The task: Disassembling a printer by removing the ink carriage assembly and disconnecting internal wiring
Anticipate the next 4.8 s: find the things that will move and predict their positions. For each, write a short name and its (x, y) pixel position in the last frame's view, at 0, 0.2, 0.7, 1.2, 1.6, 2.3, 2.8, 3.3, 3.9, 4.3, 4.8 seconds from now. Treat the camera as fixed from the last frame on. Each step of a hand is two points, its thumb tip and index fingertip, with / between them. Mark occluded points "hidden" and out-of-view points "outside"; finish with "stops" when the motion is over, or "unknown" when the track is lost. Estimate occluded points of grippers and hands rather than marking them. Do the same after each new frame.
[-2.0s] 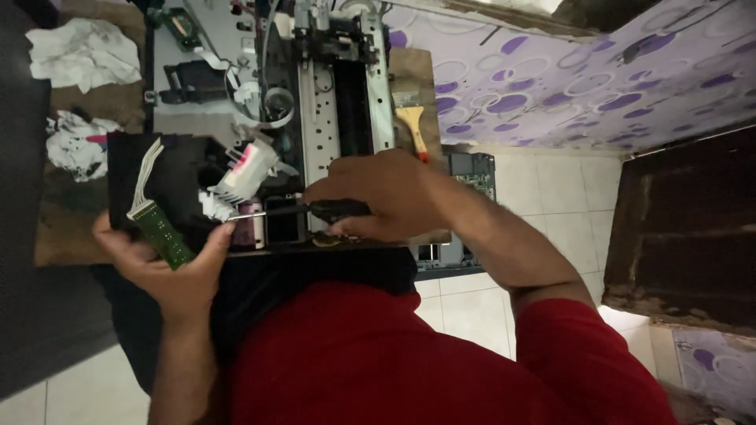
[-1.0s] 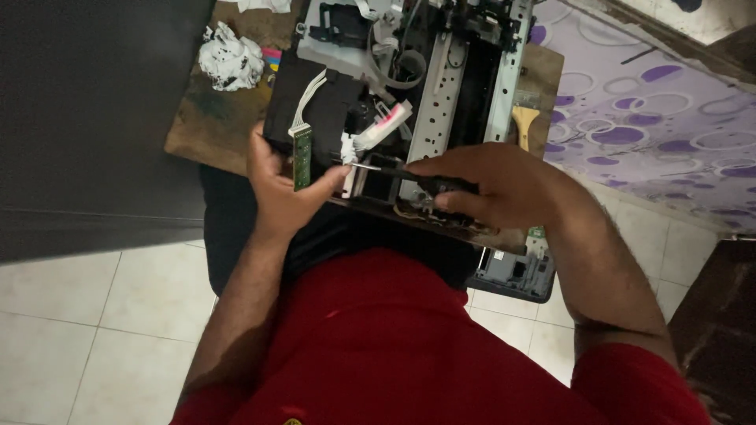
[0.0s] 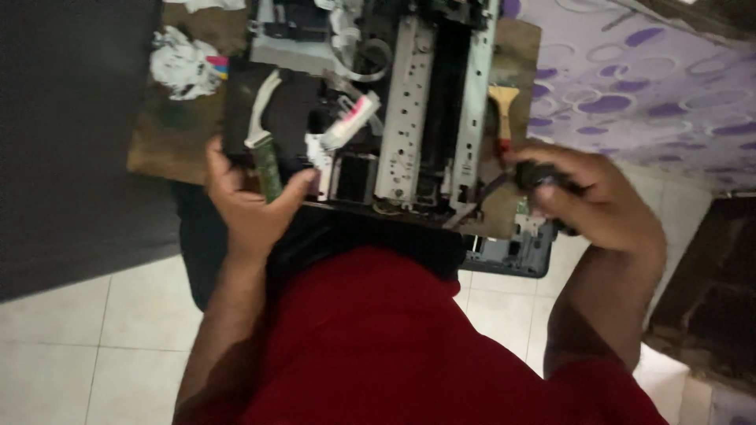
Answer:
ink carriage assembly with circuit boards: (289, 118) (280, 113) (281, 118) (283, 118) (298, 121) (326, 151) (328, 160) (322, 149) (323, 146) (323, 152) (326, 158)
black and red multi-bit screwdriver: (537, 177) (613, 150) (520, 143) (501, 185) (498, 185) stops
left hand: (310, 173)/(230, 133) (299, 166)/(221, 130) (298, 168)/(234, 136) (286, 169)/(239, 134) (271, 196)/(260, 157) (305, 209)/(303, 194) (331, 216)/(266, 77) (293, 187)/(280, 116) (299, 176)/(262, 104) (290, 204)/(275, 101) (299, 201)/(295, 121)
right hand: (540, 193)/(514, 155) (606, 143)/(599, 113) (511, 150)/(527, 110) (487, 183)/(516, 145) (481, 172)/(516, 124) (347, 175)/(365, 128) (341, 208)/(342, 147) (348, 178)/(393, 101) (348, 182)/(399, 108) stops

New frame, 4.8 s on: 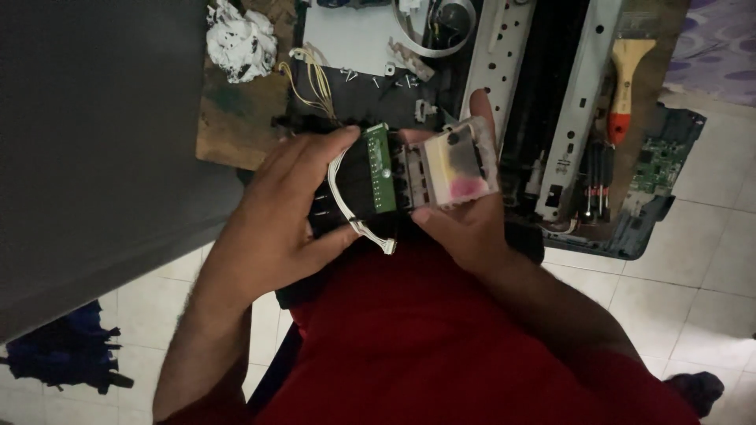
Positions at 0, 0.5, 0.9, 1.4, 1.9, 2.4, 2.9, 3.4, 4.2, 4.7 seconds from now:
ink carriage assembly with circuit boards: (390, 175) (386, 174) (385, 170) (387, 166) (396, 179) (396, 182) (389, 182) (387, 181) (378, 181) (372, 181)
left hand: (359, 226)/(355, 134) (356, 217)/(352, 136) (361, 221)/(348, 136) (369, 220)/(347, 135) (361, 222)/(348, 141) (358, 220)/(351, 141) (353, 225)/(341, 152) (358, 219)/(336, 145) (358, 225)/(331, 145) (356, 226)/(323, 142)
right hand: (412, 207)/(479, 99) (425, 211)/(503, 115) (424, 266)/(455, 252) (389, 246)/(394, 237) (394, 292)/(390, 284) (402, 304)/(393, 290) (425, 224)/(416, 237) (420, 220)/(418, 241) (405, 200)/(415, 225) (403, 216)/(400, 215)

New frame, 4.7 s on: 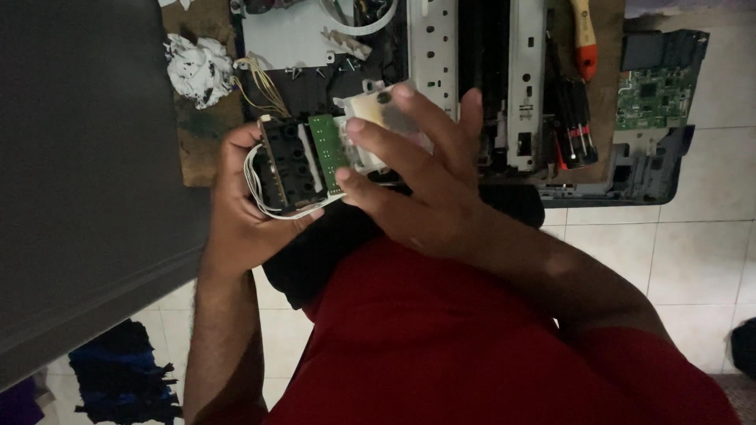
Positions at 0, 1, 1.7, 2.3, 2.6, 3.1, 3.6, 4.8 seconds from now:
ink carriage assembly with circuit boards: (317, 159) (306, 150) (308, 139) (304, 142) (300, 143) (294, 140) (293, 150) (295, 152)
left hand: (319, 208)/(269, 134) (319, 206)/(272, 131) (316, 195)/(267, 123) (319, 197)/(271, 126) (316, 195)/(269, 127) (313, 192)/(266, 123) (314, 200)/(264, 132) (309, 204)/(257, 130)
right hand: (346, 185)/(344, 184) (324, 165)/(330, 173) (328, 146)/(340, 157) (323, 141)/(339, 148) (324, 141)/(347, 161) (315, 136)/(330, 144) (336, 163)/(333, 163) (336, 203)/(315, 121)

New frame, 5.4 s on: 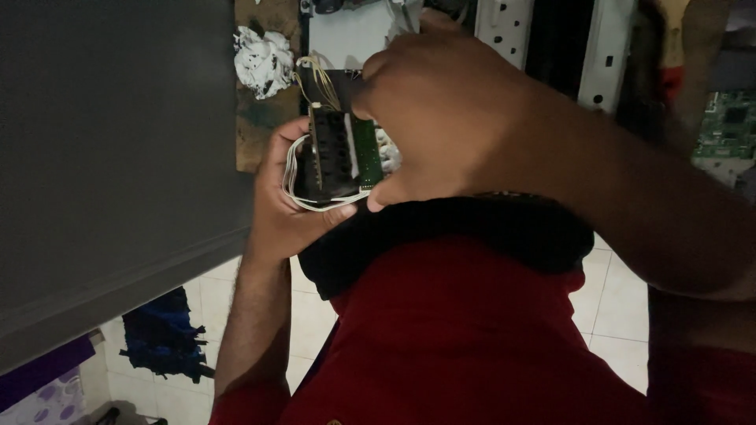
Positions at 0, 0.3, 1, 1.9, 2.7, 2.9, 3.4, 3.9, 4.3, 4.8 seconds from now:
ink carriage assembly with circuit boards: (346, 153) (348, 156) (382, 170) (378, 175) stops
left hand: (352, 203)/(316, 123) (351, 206)/(312, 126) (353, 219)/(333, 148) (342, 214)/(331, 150) (350, 213)/(325, 147) (348, 213)/(334, 140) (351, 210)/(324, 147) (353, 213)/(320, 142) (351, 213)/(320, 144) (347, 219)/(321, 146)
right hand: (377, 213)/(387, 145) (375, 217)/(367, 130) (446, 73)/outside (345, 76)/(348, 70) (350, 76)/(352, 70) (348, 60)/(357, 74) (332, 17)/(332, 25) (350, 60)/(356, 70) (342, 53)/(350, 63) (383, 118)/(335, 86)

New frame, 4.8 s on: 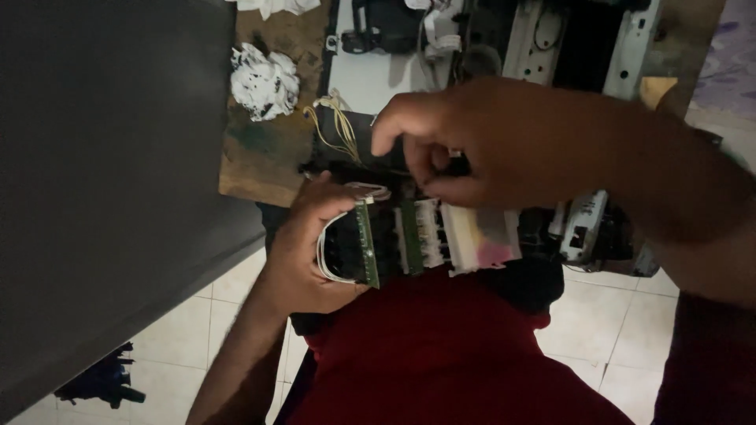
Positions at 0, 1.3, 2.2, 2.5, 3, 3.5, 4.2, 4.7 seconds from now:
ink carriage assembly with circuit boards: (405, 238) (386, 230) (365, 225) (376, 226) (383, 226) (383, 226) (372, 226) (398, 212)
left hand: (373, 280)/(352, 204) (387, 263)/(353, 194) (372, 264)/(335, 195) (377, 265)/(342, 190) (380, 263)/(342, 190) (384, 262)/(346, 189) (380, 268)/(348, 197) (379, 259)/(341, 187)
right hand: (430, 193)/(380, 152) (417, 242)/(344, 161) (417, 234)/(419, 227) (414, 215)/(441, 227) (420, 234)/(415, 218) (416, 236)/(416, 225) (427, 254)/(430, 221) (614, 252)/(647, 209)

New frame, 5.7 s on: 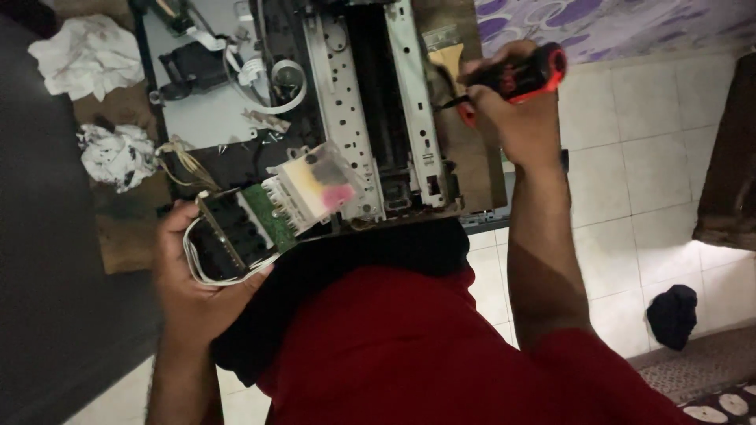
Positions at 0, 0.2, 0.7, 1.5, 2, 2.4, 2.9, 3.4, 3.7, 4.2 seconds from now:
black and red multi-bit screwdriver: (514, 78) (524, 88) (576, 96) (409, 166) (406, 168) (381, 161) (360, 141) (343, 145) (341, 140) (357, 133)
right hand: (477, 88)/(495, 65) (485, 99)/(508, 71) (526, 100)/(578, 72) (351, 200)/(362, 143) (343, 202)/(354, 152) (331, 203)/(332, 145) (301, 199)/(372, 31) (322, 175)/(361, 24) (354, 180)/(349, 26) (347, 160)/(361, 47)

